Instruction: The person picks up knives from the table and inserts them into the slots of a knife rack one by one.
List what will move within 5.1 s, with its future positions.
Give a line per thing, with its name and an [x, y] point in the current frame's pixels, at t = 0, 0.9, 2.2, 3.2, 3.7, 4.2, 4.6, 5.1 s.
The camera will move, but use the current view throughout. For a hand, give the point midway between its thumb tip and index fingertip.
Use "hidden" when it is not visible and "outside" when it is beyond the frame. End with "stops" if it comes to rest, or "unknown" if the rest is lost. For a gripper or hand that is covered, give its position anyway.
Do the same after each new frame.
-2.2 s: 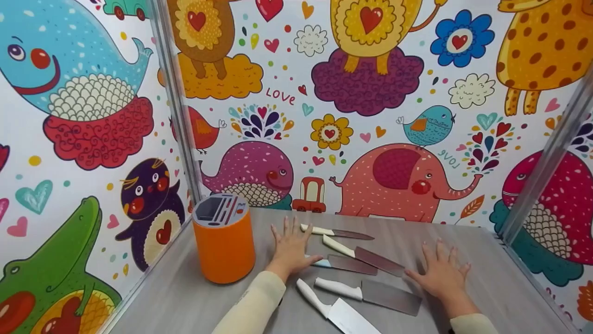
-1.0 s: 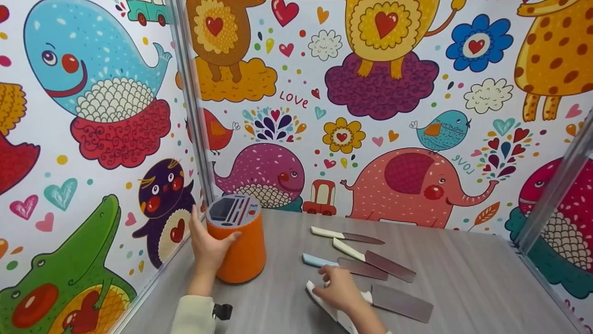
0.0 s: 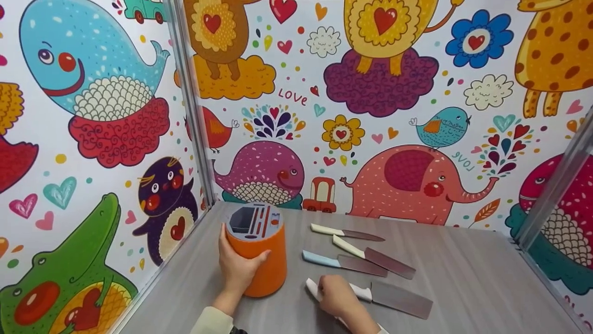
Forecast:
orange cylindrical knife rack: [258, 251] [268, 258] [272, 260] [272, 260] [272, 260] [275, 260] [273, 259] [279, 259]
cleaver with rounded white handle: hidden [357, 277] [337, 266] [324, 253] [302, 214] [281, 188] [271, 184] [275, 188]
left hand: [246, 239] [256, 245] [335, 234] [326, 221] [302, 184] [274, 155] [265, 154] [269, 161]

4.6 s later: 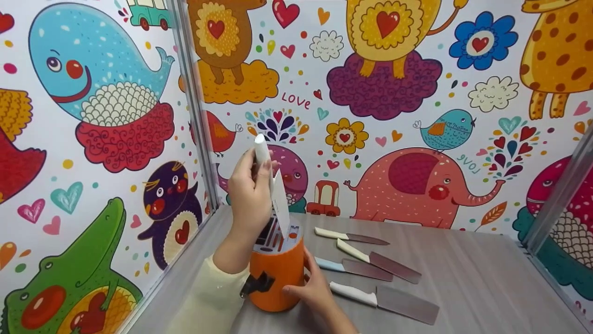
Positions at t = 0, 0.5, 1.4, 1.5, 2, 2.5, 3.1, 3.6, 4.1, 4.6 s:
cleaver with rounded white handle: [275, 188] [279, 192] [284, 212] stops
left hand: [269, 158] [272, 165] [284, 199] [284, 200] [278, 199] [254, 229] [259, 243] stops
right hand: [292, 264] [291, 266] [291, 265] [291, 266] [291, 267] [292, 265] [293, 267] [305, 272] [343, 292] [354, 299]

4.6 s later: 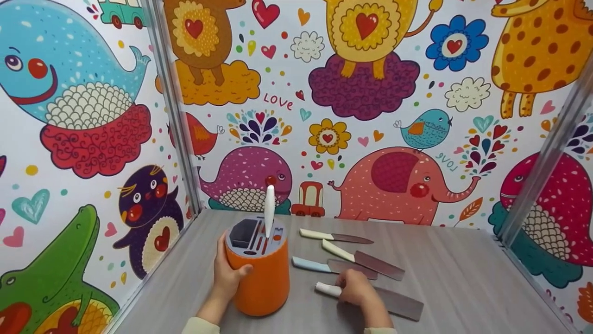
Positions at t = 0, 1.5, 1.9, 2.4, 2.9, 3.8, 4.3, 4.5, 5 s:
large cleaver with flat-ended white handle: [373, 298] [335, 263] [322, 266] [298, 276] [288, 283] [278, 284] [267, 282] [260, 282] [255, 261]
left hand: [243, 247] [236, 243] [220, 233] [263, 249] [285, 257] [280, 254] [265, 247] [256, 244] [246, 228]
right hand: [340, 299] [336, 244] [321, 247] [295, 254] [279, 267] [301, 258] [286, 268] [282, 271] [279, 272]

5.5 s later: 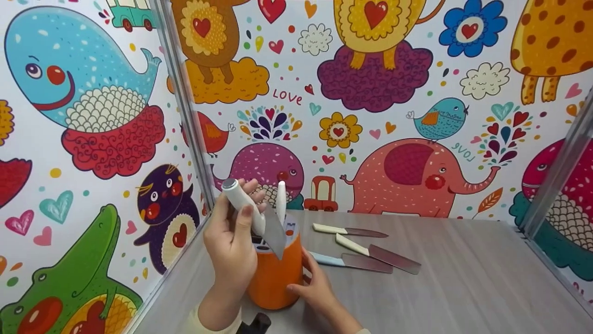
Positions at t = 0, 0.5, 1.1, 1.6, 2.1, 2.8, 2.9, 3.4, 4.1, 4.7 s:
large cleaver with flat-ended white handle: [262, 225] [268, 214] [270, 206] [270, 214] [272, 219] [274, 219] [274, 217] [277, 221] stops
left hand: [251, 197] [266, 186] [267, 178] [268, 186] [274, 199] [277, 208] [276, 208] [257, 217] [255, 240] [258, 240]
right hand: [293, 268] [292, 265] [292, 266] [292, 266] [292, 266] [292, 266] [292, 267] [293, 266] [293, 267] [327, 262]

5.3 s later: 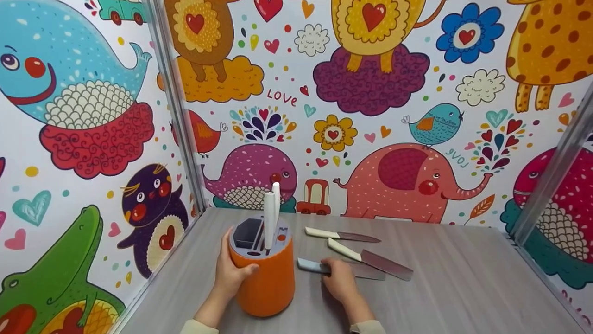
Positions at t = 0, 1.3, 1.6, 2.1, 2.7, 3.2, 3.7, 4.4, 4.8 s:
knife with light blue handle: [340, 269] [334, 259] [337, 254] [317, 259] [291, 271] [283, 277] [277, 276] [262, 278] [251, 274]
left hand: [248, 246] [247, 245] [247, 246] [245, 244] [259, 252] [282, 258] [277, 256] [261, 250] [240, 248]
right hand: [322, 273] [325, 257] [330, 248] [312, 251] [286, 264] [276, 270] [283, 263] stops

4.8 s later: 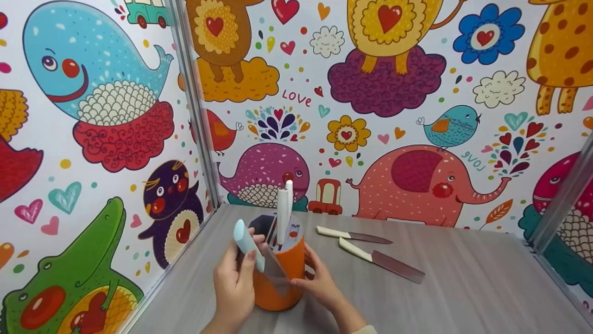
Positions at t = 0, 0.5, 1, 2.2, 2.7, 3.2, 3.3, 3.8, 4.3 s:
knife with light blue handle: [263, 265] [246, 247] [244, 227] [255, 213] [257, 216] [254, 214] [254, 214] [256, 209] [261, 204]
left hand: [253, 242] [223, 225] [227, 213] [246, 200] [250, 206] [247, 202] [246, 203] [248, 197] [260, 191]

